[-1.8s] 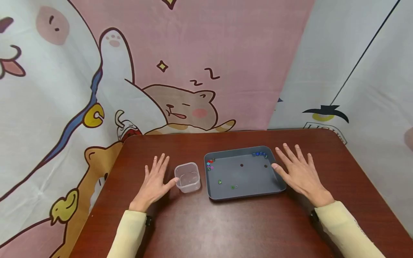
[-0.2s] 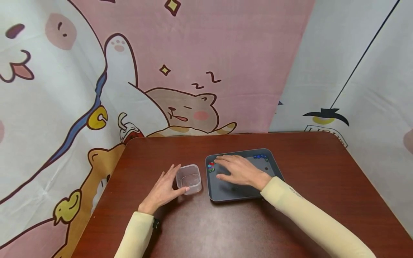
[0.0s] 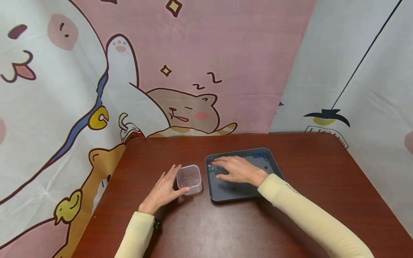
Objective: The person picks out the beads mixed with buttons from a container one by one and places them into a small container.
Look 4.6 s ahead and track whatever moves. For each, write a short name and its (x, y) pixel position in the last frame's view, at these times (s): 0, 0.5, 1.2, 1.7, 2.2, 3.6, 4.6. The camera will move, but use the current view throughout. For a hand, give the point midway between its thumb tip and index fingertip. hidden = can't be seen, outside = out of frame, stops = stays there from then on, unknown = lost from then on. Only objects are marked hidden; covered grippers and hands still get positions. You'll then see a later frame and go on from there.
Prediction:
green glass bead: (213, 170) (213, 170) (215, 168) (214, 164) (205, 165) (193, 178) (193, 178)
right hand: (219, 171) (218, 169) (217, 171) (216, 167) (208, 167) (203, 176) (220, 162)

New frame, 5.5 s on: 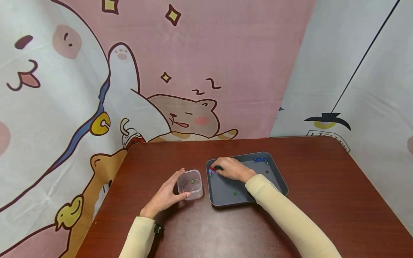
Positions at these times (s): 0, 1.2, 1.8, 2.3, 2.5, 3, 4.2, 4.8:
green glass bead: hidden (217, 168) (212, 162) (204, 167) (200, 170) (195, 179) hidden (193, 181)
right hand: (218, 170) (221, 169) (216, 165) (208, 168) (205, 172) (199, 181) (201, 182) (214, 173)

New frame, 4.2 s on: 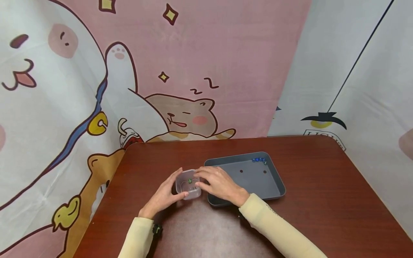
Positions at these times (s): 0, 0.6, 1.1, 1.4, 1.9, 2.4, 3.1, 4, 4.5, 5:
green glass bead: (209, 175) (209, 175) (209, 175) (209, 175) (209, 175) (209, 175) (209, 175) (210, 167) (208, 165) (202, 169)
right hand: (199, 182) (212, 172) (214, 169) (215, 170) (214, 174) (213, 176) (213, 177) (215, 169) (213, 167) (206, 172)

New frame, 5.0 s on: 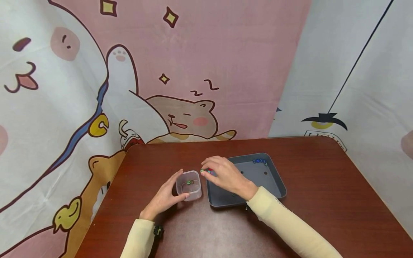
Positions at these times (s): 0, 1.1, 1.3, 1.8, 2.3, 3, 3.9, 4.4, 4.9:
green glass bead: (202, 171) (197, 179) stops
right hand: (206, 173) (200, 181) (200, 182) (201, 180) (222, 171) (263, 162) (271, 163) stops

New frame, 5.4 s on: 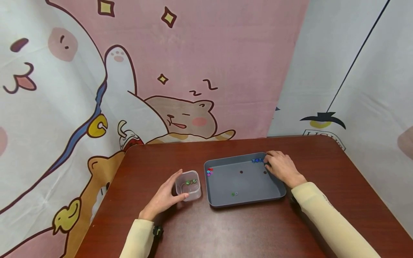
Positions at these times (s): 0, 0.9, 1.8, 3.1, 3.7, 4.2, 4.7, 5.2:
green glass bead: (265, 163) (267, 159) (250, 165) (205, 178) (192, 180) (193, 181) (191, 186) (191, 186)
right hand: (270, 164) (272, 161) (255, 168) (209, 181) (197, 182) (197, 182) (206, 177) (229, 172)

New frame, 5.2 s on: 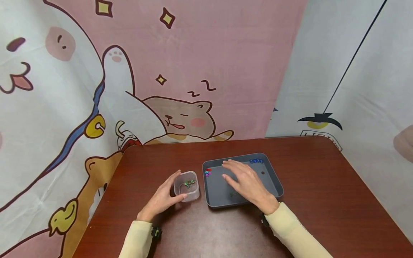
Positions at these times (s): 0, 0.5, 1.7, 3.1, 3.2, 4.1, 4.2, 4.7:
right hand: (227, 172) (246, 168) (257, 164) (257, 164) (257, 164) (258, 164) (257, 164) (250, 167)

